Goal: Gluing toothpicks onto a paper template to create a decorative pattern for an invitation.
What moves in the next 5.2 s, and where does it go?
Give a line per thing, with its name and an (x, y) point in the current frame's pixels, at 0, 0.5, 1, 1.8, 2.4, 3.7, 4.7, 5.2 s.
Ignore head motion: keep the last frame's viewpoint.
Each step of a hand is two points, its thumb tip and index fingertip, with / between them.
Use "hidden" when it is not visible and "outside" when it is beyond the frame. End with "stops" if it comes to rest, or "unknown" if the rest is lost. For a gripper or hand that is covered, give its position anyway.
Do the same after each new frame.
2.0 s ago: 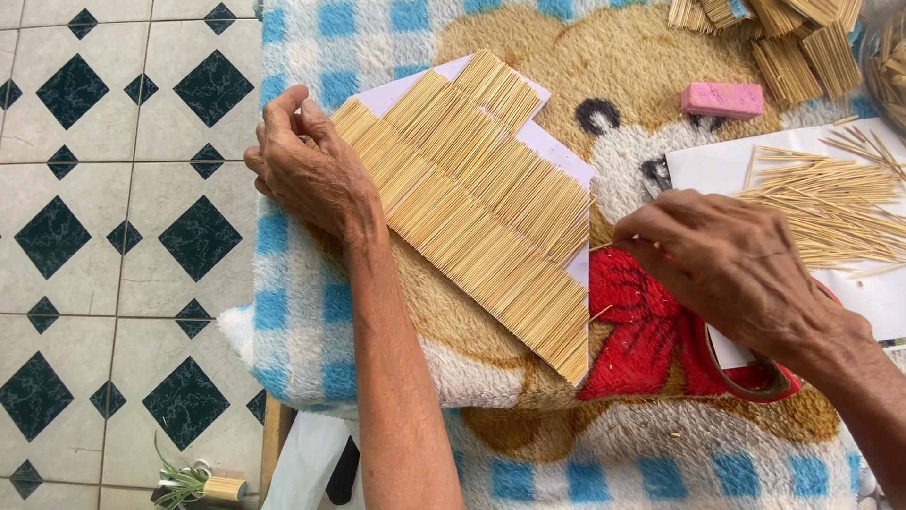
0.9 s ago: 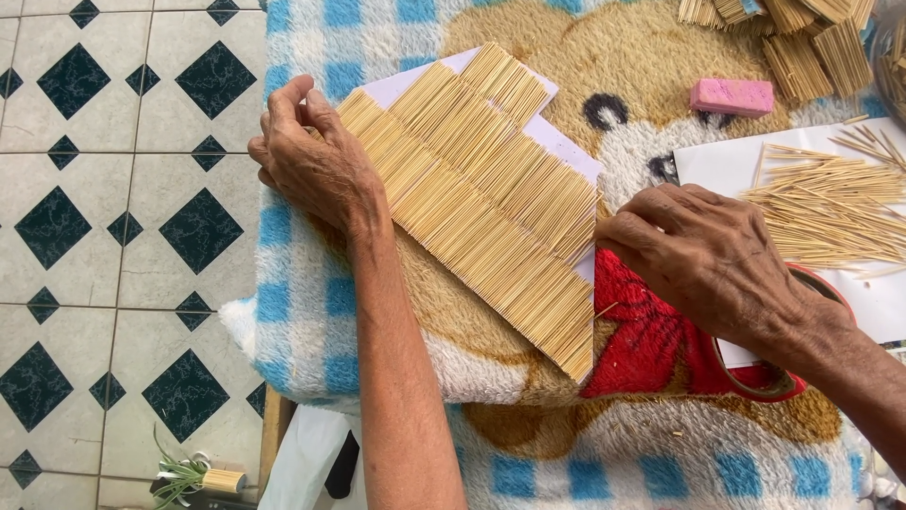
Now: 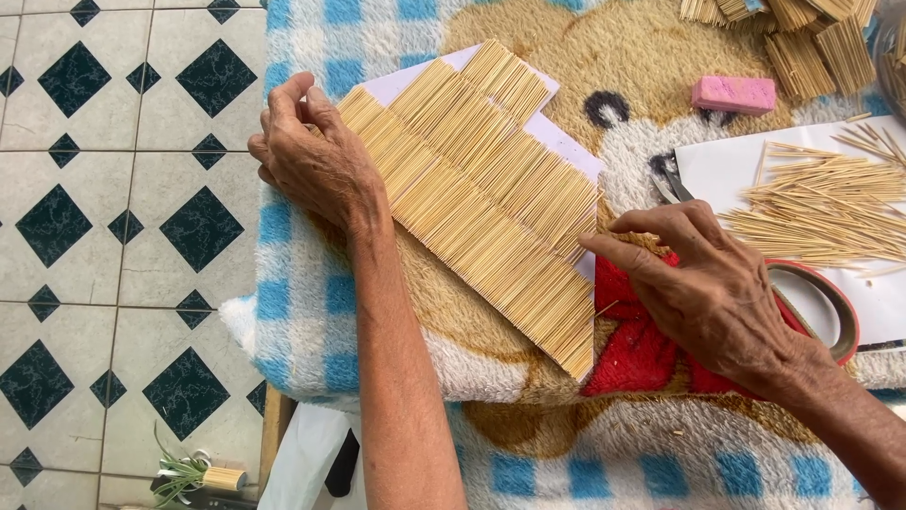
right hand: (641, 255)/(590, 242) (619, 267)/(578, 250) (619, 268)/(579, 250) (632, 259)/(592, 260) (626, 258)/(587, 259) (608, 260)/(582, 251) (586, 255)/(588, 239) (584, 255)/(592, 238)

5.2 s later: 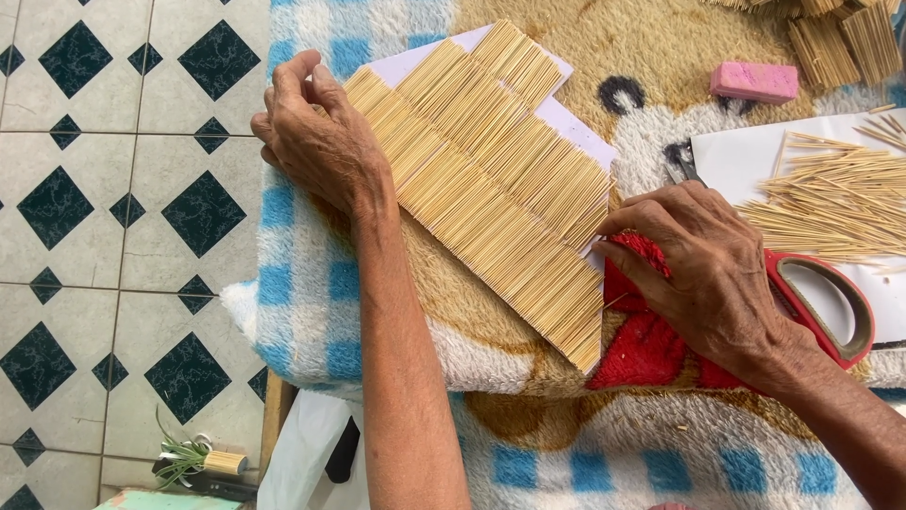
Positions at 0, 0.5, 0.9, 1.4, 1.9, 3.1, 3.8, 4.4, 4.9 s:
single wooden toothpick: (593, 241) (595, 240) (593, 243) (592, 244) (592, 241) (592, 242) (594, 242) (600, 242) (613, 236)
right hand: (596, 248)/(605, 231) (618, 238)/(614, 228) (615, 255)/(602, 241) (598, 252)/(602, 238) (595, 247)/(607, 238) (598, 246)/(613, 237) (607, 244)/(615, 235) (620, 244)/(628, 231) (646, 236)/(642, 234)

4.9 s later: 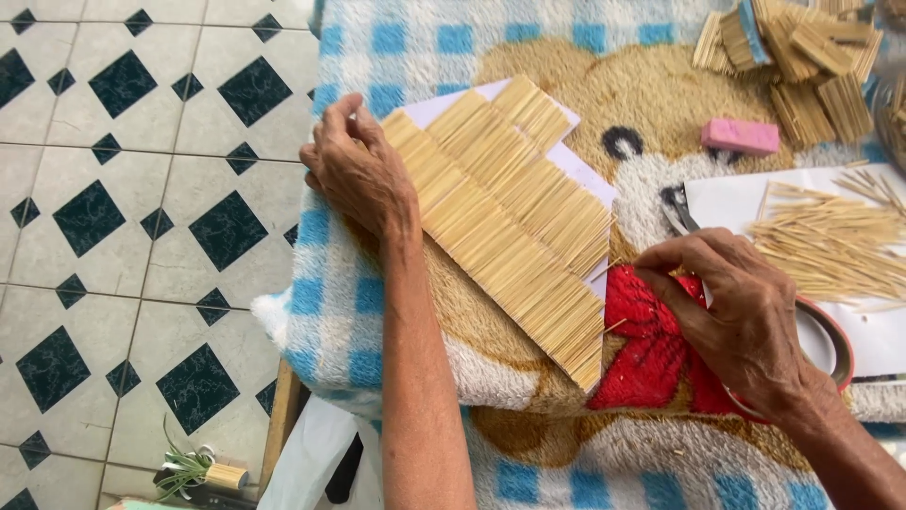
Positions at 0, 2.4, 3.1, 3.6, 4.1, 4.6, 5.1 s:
single wooden toothpick: (617, 268) hidden hidden (591, 254) (589, 255) (588, 257) (583, 262)
left hand: (362, 113)/(360, 101) (326, 117)/(320, 131) (358, 120)/(355, 108) stops
right hand: (647, 269)/(643, 267) (604, 258)/(610, 264) (603, 255)/(603, 263) (606, 253)/(602, 257) (604, 257)/(601, 256) (608, 260)/(608, 259) (627, 292)/(594, 254)

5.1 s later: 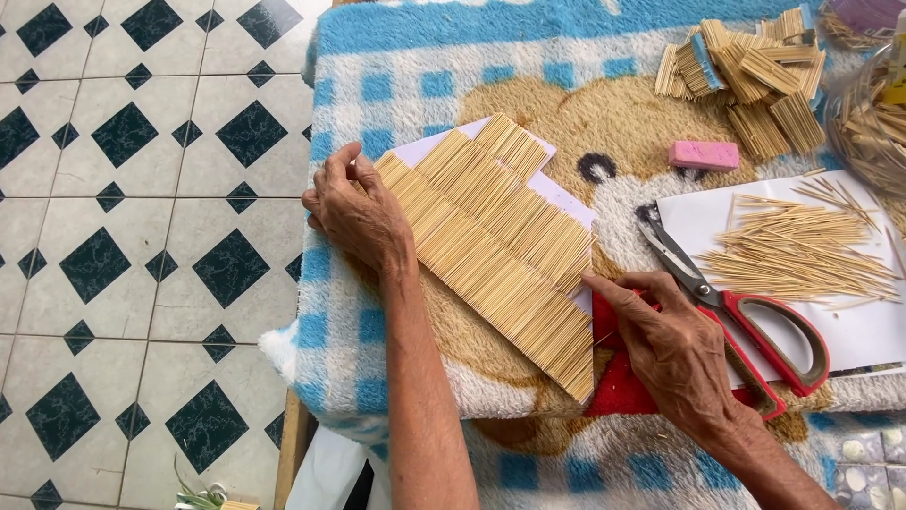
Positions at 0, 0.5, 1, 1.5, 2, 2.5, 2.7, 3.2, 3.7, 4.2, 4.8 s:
right hand: (627, 309)/(592, 276) (617, 306)/(593, 276) (610, 306)/(583, 288) (625, 298)/(588, 276) (616, 296)/(589, 274) (614, 294)/(584, 278) (617, 295)/(585, 281) (613, 298)/(591, 282) (607, 294)/(587, 277) (606, 294)/(589, 279) (613, 303)/(574, 278)

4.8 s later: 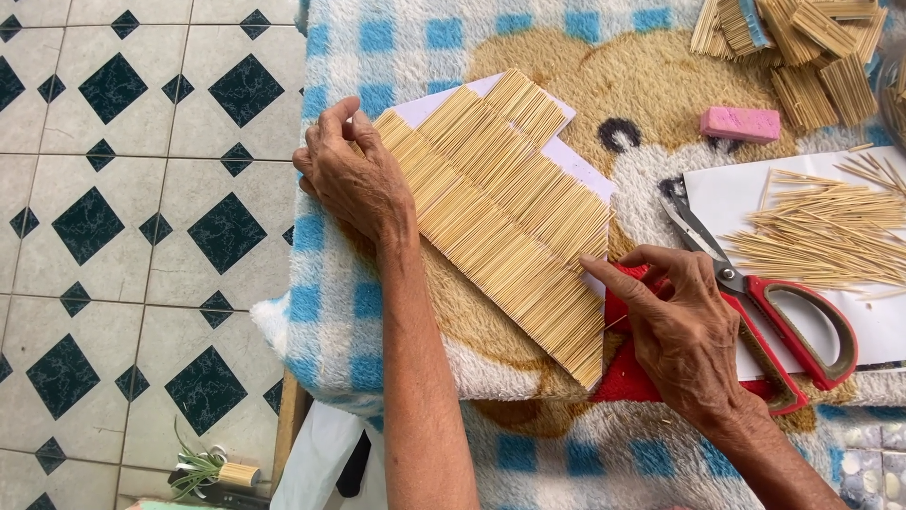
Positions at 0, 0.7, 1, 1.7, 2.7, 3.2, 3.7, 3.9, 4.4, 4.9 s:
right hand: (633, 290)/(594, 262) (626, 289)/(590, 262) (629, 284)/(591, 260) (616, 298)/(576, 280) (613, 292)/(580, 274) (629, 285)/(599, 257) (640, 283)/(647, 214) (637, 282)/(645, 213) (626, 281)/(625, 228) (643, 266)/(635, 243)

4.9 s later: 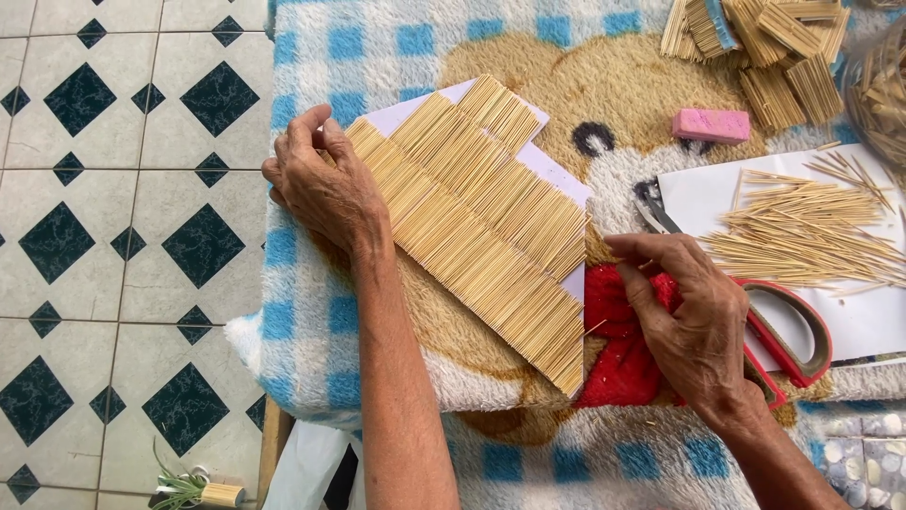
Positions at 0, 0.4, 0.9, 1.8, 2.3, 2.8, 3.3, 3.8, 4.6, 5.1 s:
right hand: (624, 266)/(616, 243) (611, 265)/(601, 254) (630, 300)/(567, 269) (610, 278)/(604, 235) (611, 275)/(590, 246) (608, 279)/(581, 249) (608, 279)/(582, 247) (605, 278)/(579, 248) (611, 275)/(595, 263) (609, 275)/(592, 238)

